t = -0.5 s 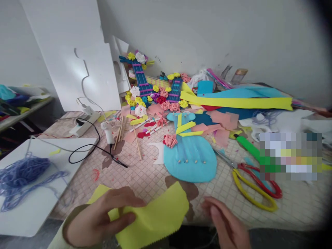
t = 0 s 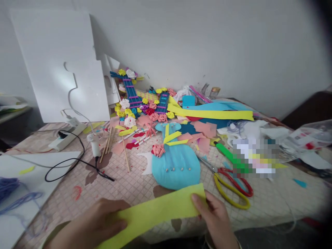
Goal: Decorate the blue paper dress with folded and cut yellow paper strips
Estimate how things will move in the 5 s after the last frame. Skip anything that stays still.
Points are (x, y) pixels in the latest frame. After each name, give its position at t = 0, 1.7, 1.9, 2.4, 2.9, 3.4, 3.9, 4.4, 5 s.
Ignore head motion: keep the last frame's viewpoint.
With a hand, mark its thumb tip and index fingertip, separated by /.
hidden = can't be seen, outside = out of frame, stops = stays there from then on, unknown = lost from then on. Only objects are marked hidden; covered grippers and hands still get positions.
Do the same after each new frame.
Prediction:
wide yellow paper strip: (145, 216) (152, 179) (150, 181) (150, 181) (150, 181) (150, 181) (150, 181) (152, 188) (143, 192)
small folded yellow strip: (178, 142) (178, 142) (178, 142) (177, 144) (189, 135) (182, 170) (189, 173) (191, 186) (153, 183)
left hand: (125, 218)/(128, 217) (102, 185)/(102, 181) (101, 191)/(103, 185) (102, 193)/(104, 186) (100, 193)/(103, 186) (157, 212)/(165, 204) (183, 192)/(190, 179) (180, 192)/(186, 187) (149, 190)/(152, 193)
right hand: (192, 196)/(190, 201) (200, 153)/(200, 151) (189, 142)/(189, 142) (183, 142)/(185, 142) (201, 136)/(201, 135) (195, 166)/(195, 162) (204, 167)/(204, 163) (201, 179)/(203, 182) (184, 185)/(187, 191)

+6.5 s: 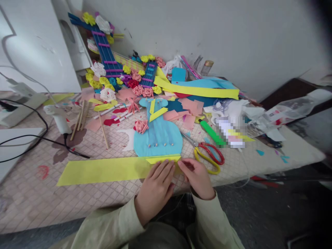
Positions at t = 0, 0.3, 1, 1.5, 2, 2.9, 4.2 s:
left hand: (174, 184)/(178, 167) (175, 184)/(178, 166) (175, 181)/(177, 162) (175, 179)/(178, 162) (174, 179)/(177, 162) (172, 177)/(177, 163) (174, 180)/(177, 164)
right hand: (179, 161)/(179, 164) (182, 160)/(181, 160) (181, 159)/(180, 162) (181, 159)/(180, 162) (181, 160)/(180, 162) (181, 160)/(180, 162) (179, 154)/(179, 156)

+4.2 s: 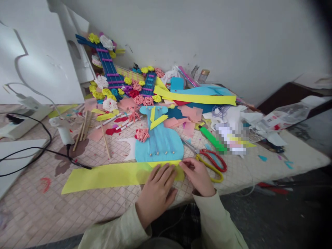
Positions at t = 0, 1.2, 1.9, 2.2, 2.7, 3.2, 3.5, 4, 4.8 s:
white marker with green tip: (128, 125) (128, 125) (128, 125) (128, 125) (118, 115) (124, 100) (128, 105) (122, 109) (179, 150)
left hand: (177, 190)/(179, 172) (178, 192)/(179, 172) (182, 206)/(179, 174) (177, 183)/(178, 173) (177, 174)/(178, 173) (176, 174)/(176, 174) (176, 173)/(176, 174) (176, 175)/(176, 173) (182, 202)/(178, 173)
right hand: (181, 162)/(181, 164) (180, 162)/(180, 165) (147, 131)/(147, 133) unknown

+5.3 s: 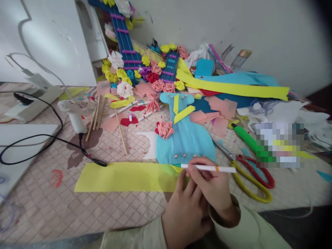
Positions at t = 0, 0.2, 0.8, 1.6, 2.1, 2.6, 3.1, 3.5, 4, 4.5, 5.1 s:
white marker with green tip: (206, 168) (207, 172) (209, 174) (210, 174) (209, 174) (211, 173) (234, 172) (260, 177) (269, 177) (294, 188) outside
small white marker cap: (130, 118) (130, 118) (130, 118) (130, 118) (130, 118) (130, 118) (130, 118) (130, 118) (130, 118) (144, 129) (188, 163)
left hand: (215, 218)/(216, 185) (215, 216)/(217, 186) (211, 210)/(216, 189) (211, 211)/(216, 191) (212, 212)/(216, 190) (212, 212)/(216, 191) (213, 215)/(213, 183) (220, 223)/(214, 189) (175, 195)/(176, 174) (139, 115)/(134, 116) (216, 187)/(223, 178)
right hand: (188, 167)/(189, 167) (188, 169)/(187, 168) (187, 169)/(184, 167) (186, 170)/(184, 167) (186, 170)/(184, 167) (189, 169)/(187, 167) (218, 163)/(216, 165) (245, 167)/(245, 170) (256, 167)/(255, 168) unknown

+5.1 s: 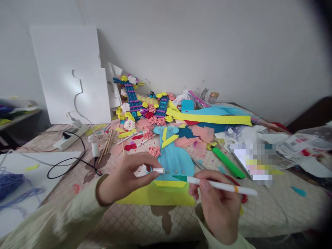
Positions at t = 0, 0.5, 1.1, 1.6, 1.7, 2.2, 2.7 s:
small folded yellow strip: (170, 184) (170, 184) (170, 184) (170, 184) (169, 184) (168, 184) (179, 155)
white marker with green tip: (215, 185) (199, 187) (182, 176) (118, 140) (123, 139) stops
small white marker cap: (159, 170) (163, 179) (154, 175) hidden hidden hidden hidden
left hand: (158, 174)/(162, 170) (161, 184)/(166, 179) (150, 177)/(153, 175) (116, 133)/(114, 136) (119, 134)/(117, 138) (130, 173)/(132, 159) (130, 206)/(134, 190)
right hand: (202, 182)/(199, 178) (185, 183)/(182, 181) (177, 189)/(175, 184) (181, 189)/(178, 181) (181, 191)/(177, 183) (181, 189)/(177, 186) (193, 161)/(190, 160)

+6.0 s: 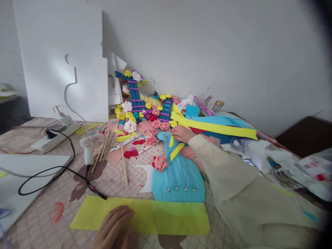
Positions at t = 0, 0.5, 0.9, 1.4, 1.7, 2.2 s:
small folded yellow strip: (172, 141) (170, 185) (170, 230) (164, 225) (166, 226) (183, 218)
pointed yellow paper strip: (282, 190) (282, 190) (282, 190) (273, 184) (268, 181) (248, 188)
right hand: (173, 136)/(171, 137) (178, 187)/(172, 187) (180, 244)/(171, 235) (252, 181)/(244, 178) (272, 179)/(272, 178) (252, 202)/(250, 201)

